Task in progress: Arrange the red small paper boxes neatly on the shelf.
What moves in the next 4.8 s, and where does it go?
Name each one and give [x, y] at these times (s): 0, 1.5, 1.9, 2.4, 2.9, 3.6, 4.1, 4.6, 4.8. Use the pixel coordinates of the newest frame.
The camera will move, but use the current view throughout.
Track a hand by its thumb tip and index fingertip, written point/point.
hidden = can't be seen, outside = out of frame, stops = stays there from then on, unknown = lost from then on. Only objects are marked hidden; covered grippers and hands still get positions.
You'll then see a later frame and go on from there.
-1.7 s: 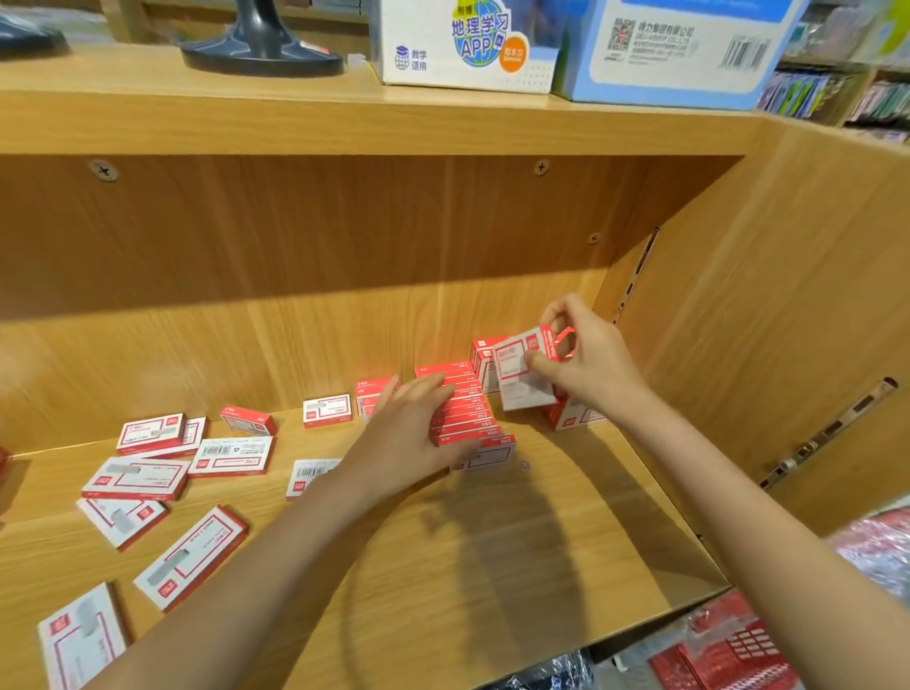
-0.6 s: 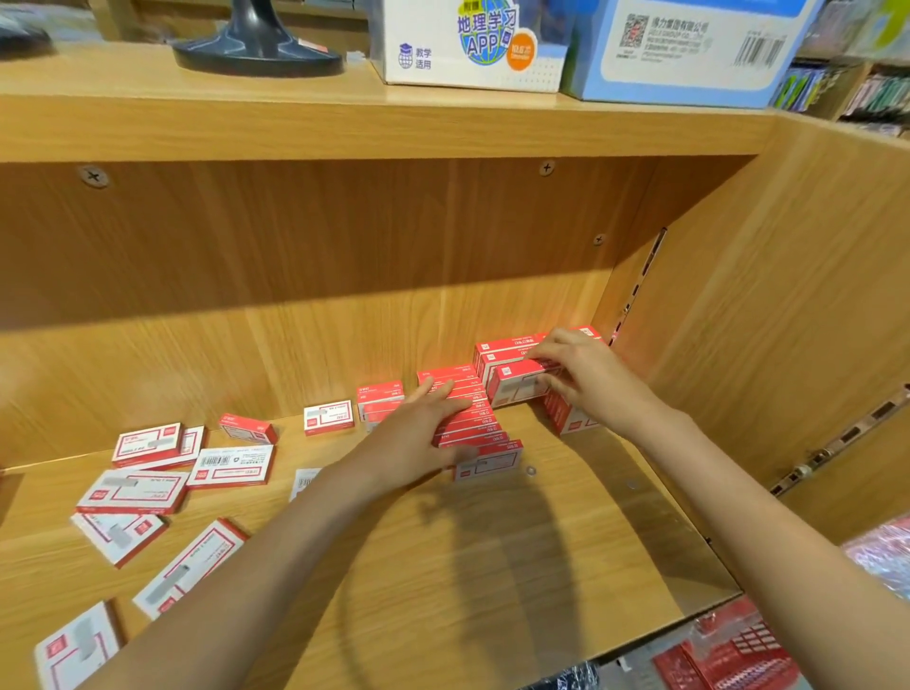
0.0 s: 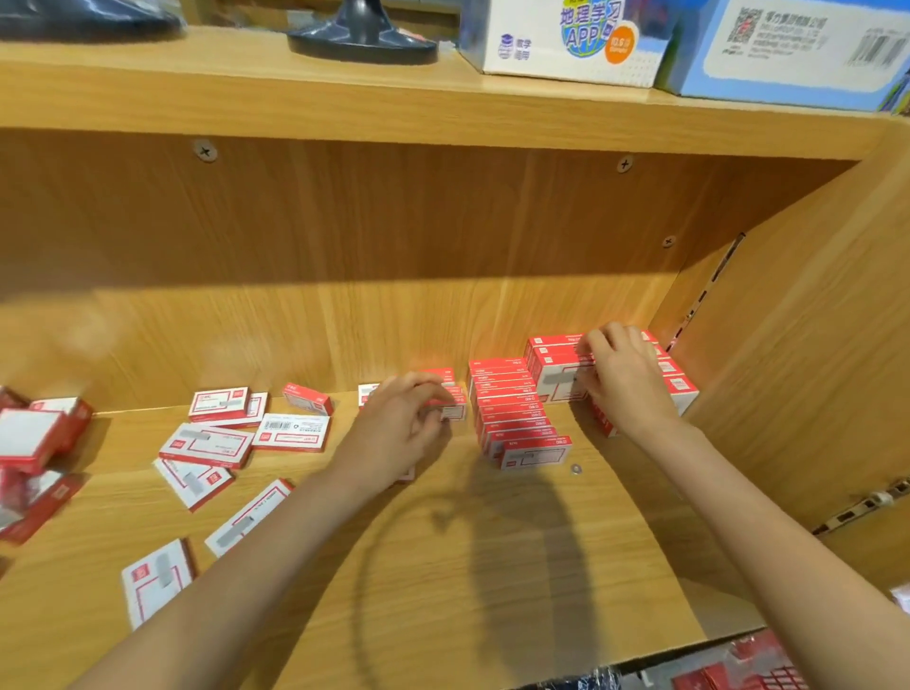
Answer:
flat red and white staple box: [405, 472] [506, 486] [512, 472] [520, 474] [520, 474] hidden hidden hidden hidden
flat red and white staple box: [249, 518] [362, 487] [388, 477] [404, 481] [527, 475] stops
flat red and white staple box: [291, 431] [291, 431] [291, 431] [291, 431] [291, 431] [286, 434] [347, 484] [412, 506] [483, 511]
flat red and white staple box: [158, 580] [158, 580] [158, 580] [158, 580] [158, 580] [177, 626] [241, 569] [366, 540] [451, 541]
left hand: [444, 407]/[453, 403] [363, 507]/[371, 468] [385, 499]/[393, 455] [389, 492]/[396, 472] [468, 499]/[469, 469] [236, 519]/[248, 500] [246, 557]/[257, 513] [380, 518]/[383, 481] [443, 514]/[452, 487]
right hand: [589, 375]/[591, 353] [529, 487]/[527, 462] [522, 469]/[535, 417] [423, 479]/[412, 445] [544, 476]/[541, 453] [324, 477]/[307, 433] [345, 496]/[353, 472] [403, 516]/[410, 506] [468, 547]/[484, 512]

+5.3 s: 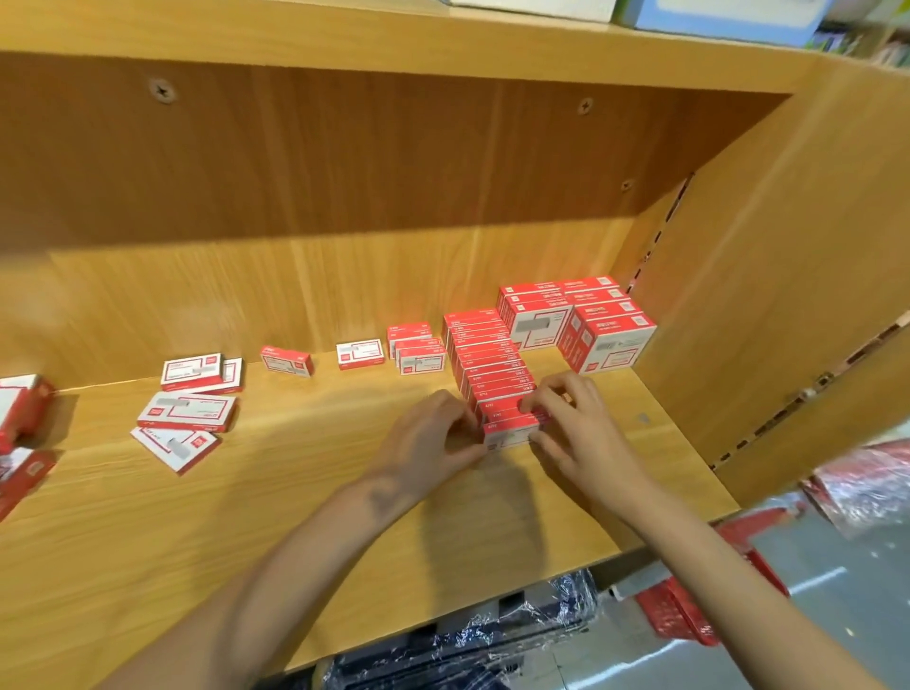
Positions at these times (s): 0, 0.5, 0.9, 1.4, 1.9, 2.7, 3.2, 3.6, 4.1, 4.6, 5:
flat red and white staple box: [186, 411] [186, 411] [186, 411] [235, 436] [260, 443] [305, 435] [272, 398] [451, 436] [518, 471] [534, 451] [543, 453]
flat red and white staple box: [176, 445] [176, 445] [176, 445] [223, 465] [288, 467] [296, 466] [311, 410] [471, 451] [516, 452] [524, 435] [530, 437]
small red and white staple box: [287, 361] [287, 361] [287, 361] [300, 396] [298, 421] [364, 438] [383, 447] stops
left hand: [486, 444]/[477, 428] [485, 441]/[476, 436] [341, 388]/[355, 383] [265, 456]/[251, 421] [269, 475]/[265, 419] [288, 451]/[285, 434] [284, 401]/[278, 376] [457, 447]/[463, 413] [511, 471]/[504, 434] [508, 458]/[487, 421] [514, 459]/[493, 425]
right hand: [533, 436]/[526, 407] [527, 434]/[518, 399] [420, 388]/[410, 366] [298, 409]/[297, 394] [295, 437]/[284, 411] [353, 447]/[354, 420] [336, 429]/[352, 345] [474, 446]/[448, 395] [551, 468]/[541, 431] [532, 445]/[537, 387] [544, 445]/[527, 384]

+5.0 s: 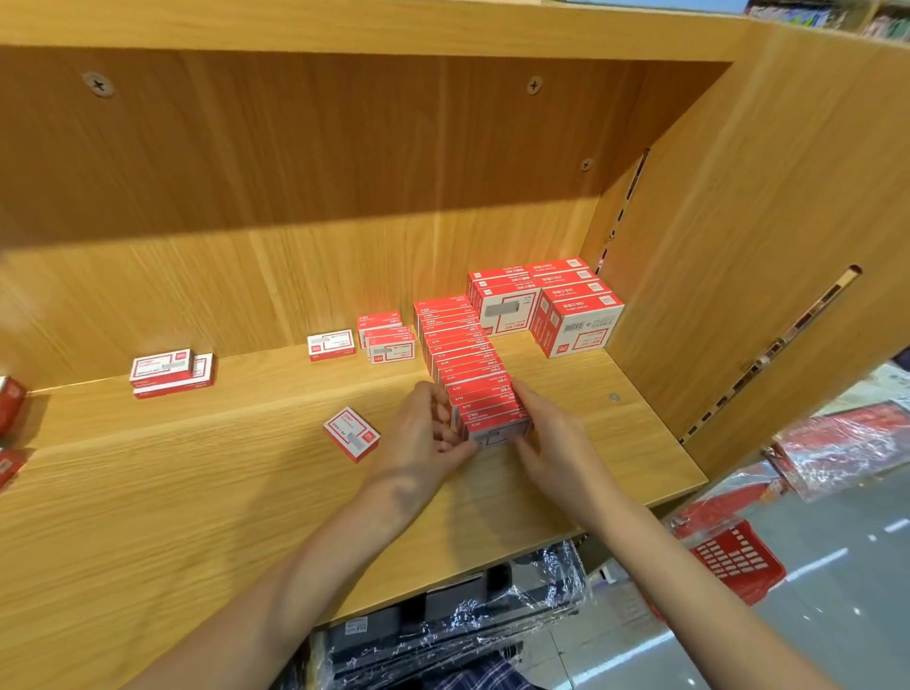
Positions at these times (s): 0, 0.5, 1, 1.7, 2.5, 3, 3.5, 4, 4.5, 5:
flat red and white staple box: [496, 428] [472, 427] [472, 427] [472, 427] [472, 427] [472, 427] [472, 427] hidden hidden hidden
small red and white staple box: [351, 432] [348, 429] [345, 425] [377, 426] [385, 434] stops
small red and white staple box: [161, 367] [161, 367] [162, 365] [295, 417] [319, 427] [357, 403] [382, 359] stops
flat red and white staple box: [185, 377] [185, 377] [193, 371] [320, 422] [309, 411] [334, 390] [339, 405] [503, 446] [502, 436] [502, 436]
left hand: [481, 440]/[457, 407] [424, 393]/[409, 362] [197, 395]/[182, 362] [304, 429]/[288, 413] [298, 439]/[291, 402] [313, 413]/[308, 401] [306, 416]/[308, 405] [458, 458]/[442, 426] [477, 447]/[463, 451] [497, 449]/[480, 391]
right hand: [509, 425]/[489, 365] [483, 387]/[471, 334] [329, 442]/[329, 405] [375, 420]/[376, 402] [317, 419]/[316, 390] [366, 394]/[354, 368] [397, 337]/[392, 337] [518, 445]/[517, 429] [504, 443]/[514, 396] [538, 397]/[496, 378]

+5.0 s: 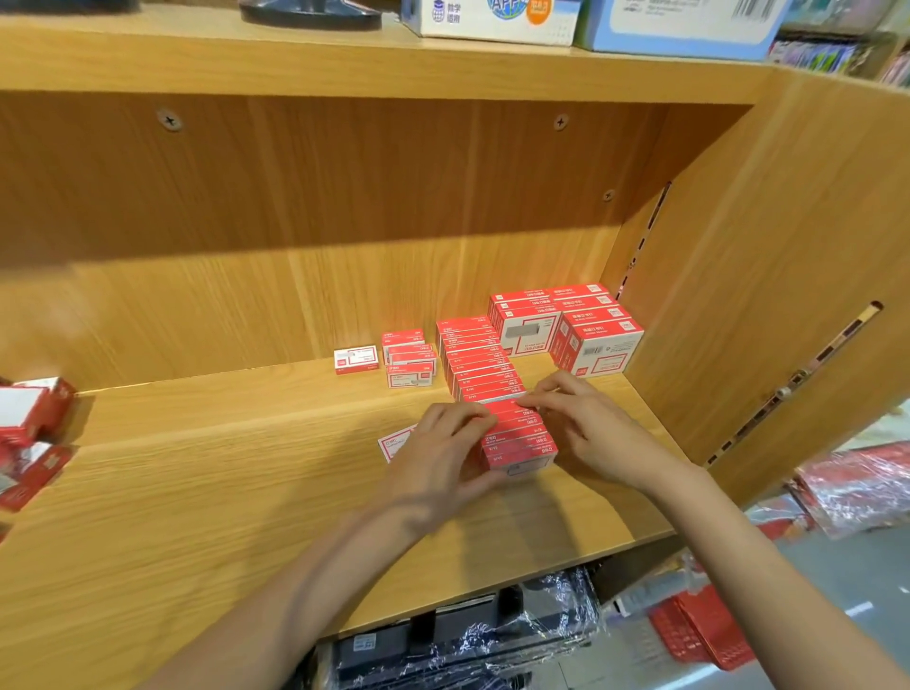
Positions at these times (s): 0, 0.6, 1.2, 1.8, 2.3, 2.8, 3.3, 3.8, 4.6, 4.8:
thicker red and white staple box: [500, 401] [540, 347] [523, 327] [495, 291] [471, 290] [477, 291] [458, 306] [458, 317] stops
long row of red staple boxes: [488, 384] [488, 384] [491, 387] [492, 386] [493, 389] [495, 390] [495, 391] [499, 398] stops
left hand: [515, 468]/[499, 410] [501, 458]/[482, 417] [521, 400]/[468, 326] [514, 398]/[467, 326] [511, 400]/[469, 328] [513, 384]/[471, 317] [513, 387]/[471, 318] [516, 395]/[474, 324] [513, 388]/[473, 315] [513, 383]/[472, 320]
right hand: [556, 418]/[515, 398] [563, 355]/[555, 333] [544, 336]/[540, 316] [514, 295]/[510, 280] [491, 289]/[488, 281] [494, 289]/[491, 280] [477, 303]/[472, 298] [480, 319]/[475, 309] [520, 484]/[498, 366] [507, 479]/[504, 354]

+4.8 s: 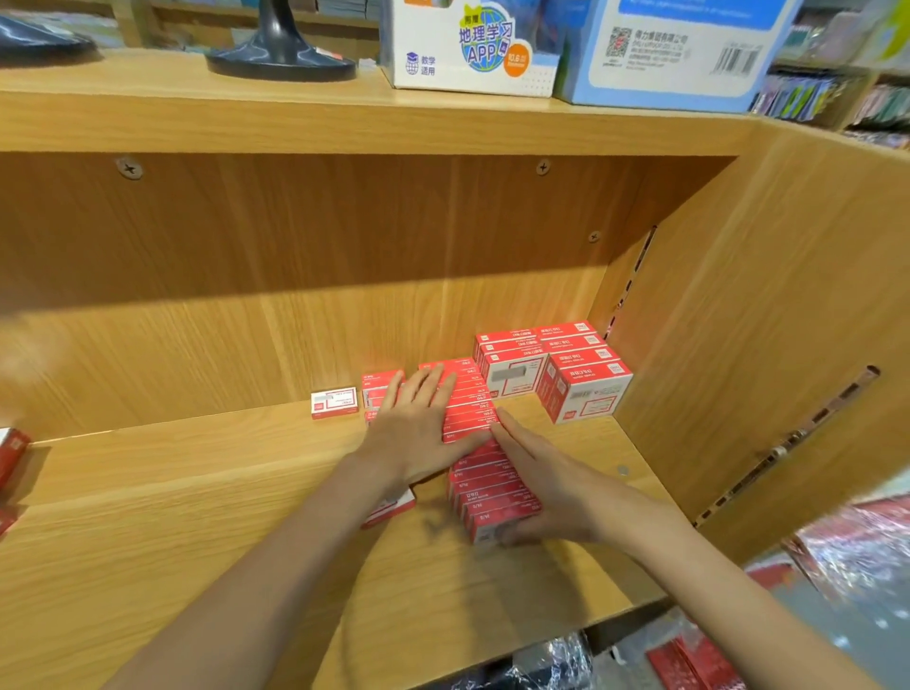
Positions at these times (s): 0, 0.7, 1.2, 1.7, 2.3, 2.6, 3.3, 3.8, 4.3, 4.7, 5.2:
small red and white staple box: [391, 506] [391, 506] [391, 506] [391, 506] [391, 506] [391, 506] [391, 506] [391, 506] [377, 496] [392, 426] [391, 423]
small red and white staple box: [334, 403] [334, 403] [334, 403] [334, 403] [334, 403] [334, 403] [334, 403] [334, 397] [340, 403] [340, 420] [354, 462]
left hand: [496, 434]/[456, 361] [439, 421]/[438, 376] [447, 468]/[446, 439] [457, 495]/[445, 497] [477, 512]/[461, 496] [453, 474]/[436, 452] [436, 457]/[441, 414] [358, 437]/[361, 410] [324, 412]/[321, 387] [329, 427]/[327, 410] [340, 467]/[341, 455]
right hand: [490, 539]/[488, 401] [486, 535]/[491, 402] [494, 517]/[492, 430] [505, 517]/[493, 440] [503, 511]/[493, 447] [492, 516]/[480, 434] [474, 424]/[468, 392] [438, 420]/[428, 382] [376, 499]/[368, 467] [394, 434]/[402, 417] [396, 434]/[413, 403]

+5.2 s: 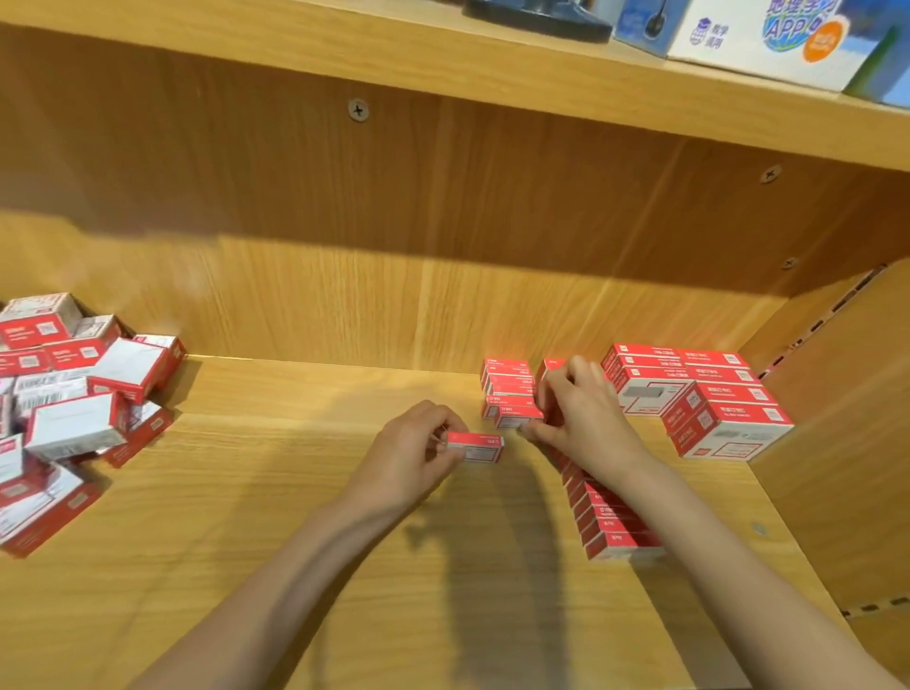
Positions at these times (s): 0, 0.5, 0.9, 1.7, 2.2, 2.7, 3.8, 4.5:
small red and white staple box: [519, 417] [520, 408] [525, 410] [538, 411] [547, 419] stops
flat red and white staple box: [627, 546] [627, 546] [627, 546] [627, 546] [628, 549] [621, 549] [640, 550] [651, 556]
small red and white staple box: [473, 447] [518, 424] [524, 423] [535, 425] stops
long row of red staple boxes: [593, 481] [593, 481] [593, 481] [593, 481] [606, 459] [596, 455] [603, 456] [595, 451]
short row of small red boxes: [509, 390] [509, 390] [519, 396] [531, 396] stops
left hand: [463, 449]/[466, 437] [509, 427]/[503, 396] [535, 423]/[498, 354] [541, 429]/[500, 351] [558, 441]/[522, 352] [529, 422]/[526, 360] [566, 510]/[594, 455] [501, 469]/[520, 423]
right hand: [519, 428]/[540, 401] [603, 417]/[591, 386] [572, 405]/[579, 361] [592, 411]/[587, 369] [611, 552]/[614, 418] [595, 552]/[630, 430] [634, 486]/[649, 445] [619, 432]/[618, 376]

